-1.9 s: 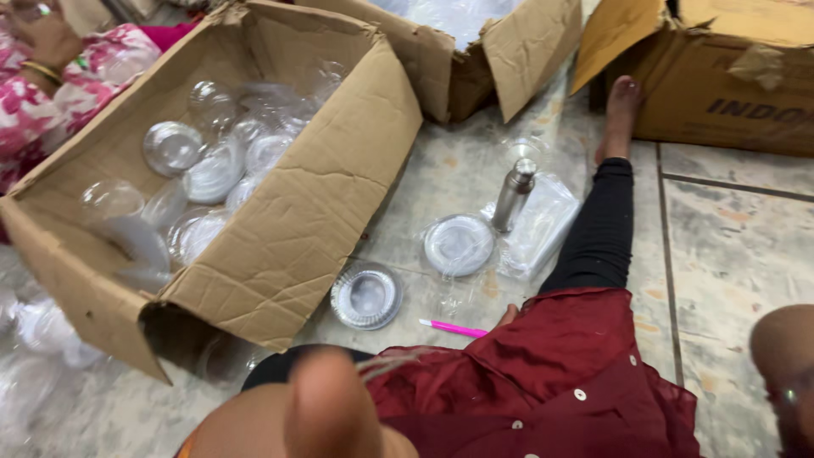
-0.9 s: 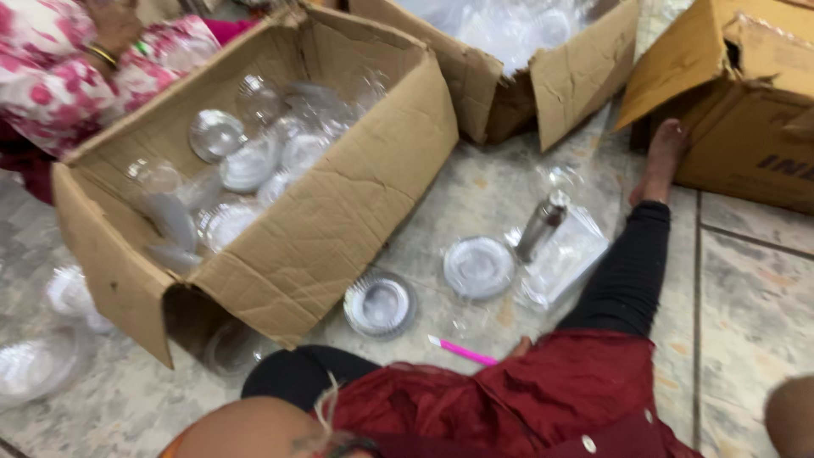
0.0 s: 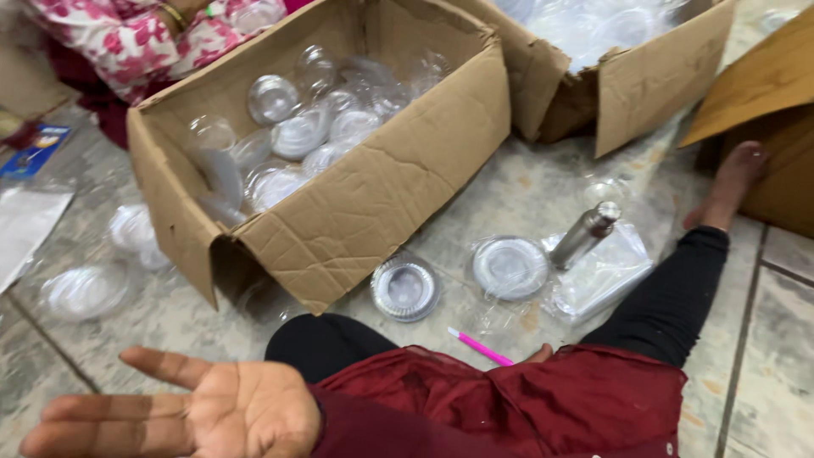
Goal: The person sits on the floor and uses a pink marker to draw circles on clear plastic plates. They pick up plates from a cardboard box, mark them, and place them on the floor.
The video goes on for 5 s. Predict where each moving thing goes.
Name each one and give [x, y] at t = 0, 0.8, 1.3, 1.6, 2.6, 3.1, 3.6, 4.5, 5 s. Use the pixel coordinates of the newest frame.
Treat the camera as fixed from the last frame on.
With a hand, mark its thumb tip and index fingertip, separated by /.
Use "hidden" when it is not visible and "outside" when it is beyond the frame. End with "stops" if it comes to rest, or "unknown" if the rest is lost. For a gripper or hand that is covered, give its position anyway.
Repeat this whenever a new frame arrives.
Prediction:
wrapped stack of clear plates: [510, 267] [510, 267] [510, 267] [510, 267] [495, 206] stops
stack of clear plastic plates: [219, 176] [219, 176] [219, 176] [219, 176] [219, 176] [219, 176] [219, 176] [216, 174] [279, 20]
left hand: [245, 450]/outside [357, 424]/[252, 392] [421, 272]/[402, 263] [412, 279]/[378, 258] [433, 292]/[402, 258] [394, 240]/[384, 224] [182, 78]/[158, 62] [232, 163]/[199, 142] [302, 69]/[249, 1]
right hand: [701, 132]/[779, 121] [739, 116]/[759, 120] [528, 307]/[519, 292] [468, 332]/[472, 316] [491, 255]/[500, 224] [474, 332]/[472, 307] [464, 284]/[477, 263] [471, 287]/[486, 268] [469, 291]/[485, 272]

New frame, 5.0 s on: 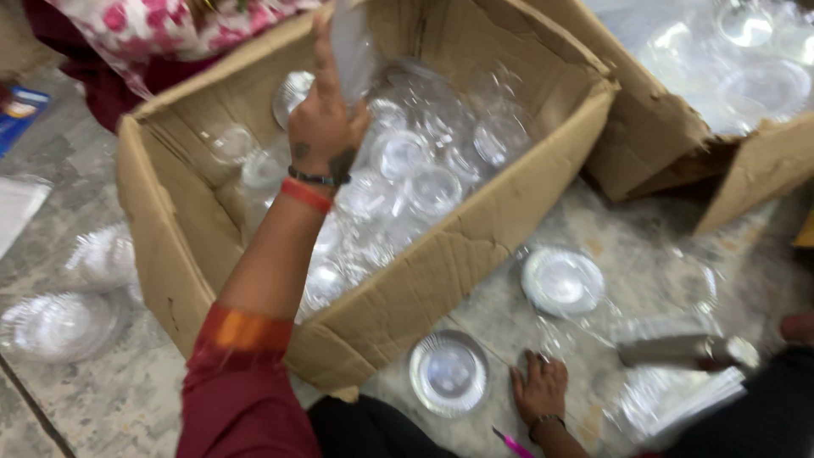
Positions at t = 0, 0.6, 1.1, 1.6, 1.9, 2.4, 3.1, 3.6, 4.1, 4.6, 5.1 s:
small stack of clear plates: [448, 373] [448, 373] [448, 373] [448, 373] [455, 344] [494, 327] stops
stack of clear plastic plates: [352, 51] [495, 354] [511, 357] [569, 420] [550, 408] [531, 396] [558, 397] stops
clear plastic plate: hidden hidden hidden hidden hidden hidden [563, 399] [548, 396] [506, 366] [492, 340] [514, 354]
left hand: [361, 97]/[308, 10] [485, 399]/[509, 368] [505, 393]/[539, 380] [512, 395]/[473, 348] [426, 327]/[417, 329] [518, 392]/[504, 370] [539, 365]/[538, 335] [505, 382]/[497, 351] [461, 342]/[454, 325] [461, 324]/[443, 303] [481, 323]/[471, 306]
right hand: [509, 362]/[529, 340] [507, 363]/[524, 339] [571, 350]/[537, 332] [585, 432]/[588, 390] [569, 416]/[580, 378] [547, 395]/[577, 366] [614, 385]/[621, 357] [590, 406]/[602, 371] [565, 399]/[558, 393] outside outside/[572, 453]

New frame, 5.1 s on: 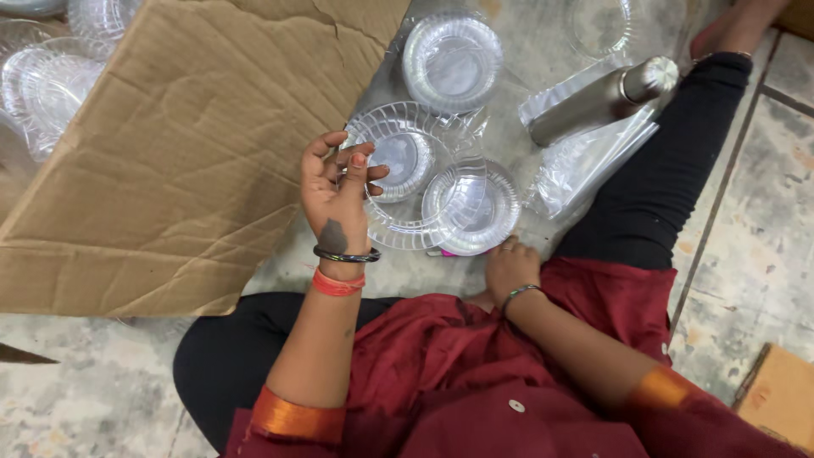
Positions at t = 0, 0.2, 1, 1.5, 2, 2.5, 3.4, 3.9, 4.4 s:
pink utility knife: [450, 253] [453, 265] [515, 71] [475, 88] [457, 95] [455, 78] [462, 106] [467, 91] [466, 96]
clear plastic plate: [410, 176] [410, 179] [414, 243] [413, 249] [409, 244] [414, 238] [410, 251] [411, 243] [413, 242]
left hand: [358, 153]/[342, 136] [359, 152]/[345, 133] [407, 200]/[415, 188] [410, 197]/[417, 195] [399, 186]/[407, 185] [393, 178]/[406, 173] [399, 194]/[418, 183] [383, 180]/[395, 174] [387, 183]/[401, 178]
right hand: [495, 264]/[504, 244] [476, 286]/[481, 276] [474, 211]/[455, 190] [494, 180]/[471, 175] [472, 203]/[452, 190] [486, 207]/[470, 214] [470, 293]/[470, 228] [469, 290]/[468, 216] [464, 295]/[469, 214]

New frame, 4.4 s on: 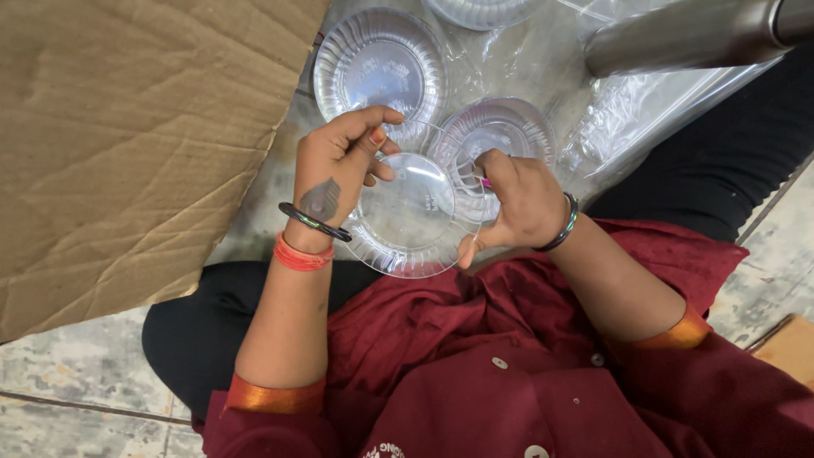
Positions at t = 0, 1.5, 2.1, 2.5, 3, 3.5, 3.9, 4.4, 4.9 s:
pink utility knife: [485, 182] [472, 211] [472, 205] [476, 201] [480, 199] [480, 201] [492, 165] [512, 136] [554, 140]
clear plastic plate: [410, 205] [409, 260] [403, 244] [402, 237] [399, 228] [392, 216] [389, 116] [383, 88] [381, 79]
left hand: [379, 127]/[398, 119] [411, 198]/[450, 186] [397, 178]/[433, 169] [401, 170]/[429, 162] [381, 160]/[410, 147] [368, 150]/[400, 136] [338, 89]/[332, 71] [351, 105]/[317, 50] [399, 124]/[360, 56]
right hand: [466, 268]/[483, 169] [492, 301]/[466, 212] [472, 280]/[469, 198] [468, 262]/[476, 193] [467, 251]/[473, 190] [463, 236]/[473, 190] [463, 184]/[491, 156] [481, 141]/[505, 113] [500, 131]/[525, 103]

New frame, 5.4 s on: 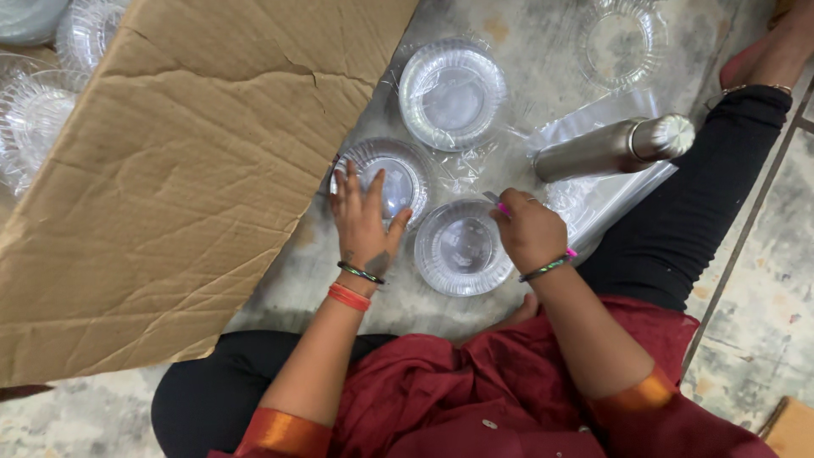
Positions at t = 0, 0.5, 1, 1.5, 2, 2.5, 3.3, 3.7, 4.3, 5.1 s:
pink utility knife: [511, 214] [525, 215] [512, 223] [498, 246] [491, 246] [483, 243] [480, 246] [504, 253] [489, 269] [489, 266]
clear plastic plate: hidden [466, 242] [448, 257] [436, 262] [422, 255] [411, 241] [413, 214] [445, 286] [424, 296] [418, 286]
left hand: [411, 211]/[381, 169] [431, 228]/[428, 212] [401, 214]/[404, 193] [397, 219]/[400, 193] [386, 212]/[388, 190] [372, 206]/[369, 183] [370, 224]/[349, 206] [405, 237]/[414, 222] [401, 244]/[413, 230] [391, 232]/[400, 217]
right hand: [495, 213]/[505, 206] [501, 205]/[517, 203] [505, 261]/[495, 215] [494, 326]/[489, 249] [475, 302]/[488, 240] [466, 281]/[483, 234] [464, 259]/[473, 245] [505, 297]/[493, 264] [505, 357]/[484, 271] [485, 337]/[484, 260]

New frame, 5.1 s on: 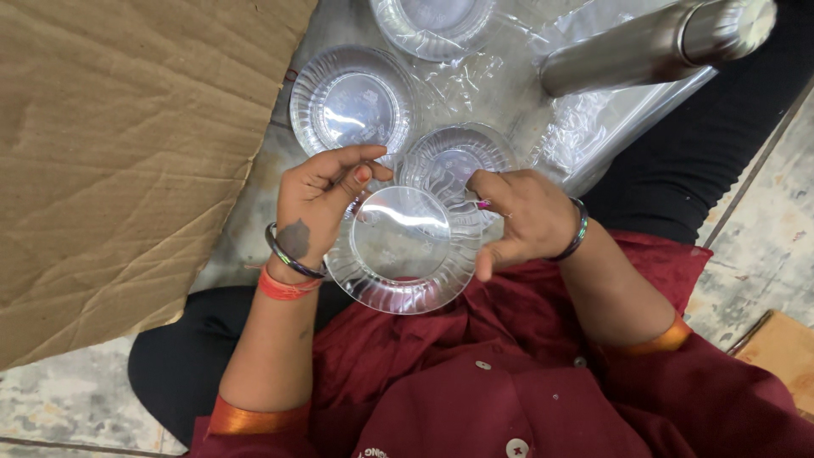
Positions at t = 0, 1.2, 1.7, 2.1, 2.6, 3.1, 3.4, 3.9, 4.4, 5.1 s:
pink utility knife: [483, 204] [487, 157] [506, 133] [524, 150] [519, 158] [493, 192] [494, 189] [477, 195] [531, 153] [493, 177]
clear plastic plate: [402, 237] [344, 111] [349, 106] stops
clear plastic plate: hidden hidden [458, 178] [436, 202] [425, 196] [414, 213] [413, 209] [392, 176] [441, 168] [411, 196]
left hand: [368, 169]/[379, 149] [306, 126]/[267, 100] [418, 192]/[395, 177] [377, 180]/[381, 148] [373, 168]/[361, 117] [374, 177]/[372, 132] [374, 175]/[371, 129] [350, 151]/[327, 112] [398, 174]/[365, 119] [365, 168]/[351, 115]
right hand: [480, 282]/[478, 196] [463, 173]/[491, 151] [487, 147]/[508, 128] [494, 179]/[503, 140] [532, 216]/[504, 148] [485, 280]/[485, 180] [483, 272]/[489, 178] [460, 211]/[478, 189] [494, 144]/[507, 101] [487, 266]/[481, 171]

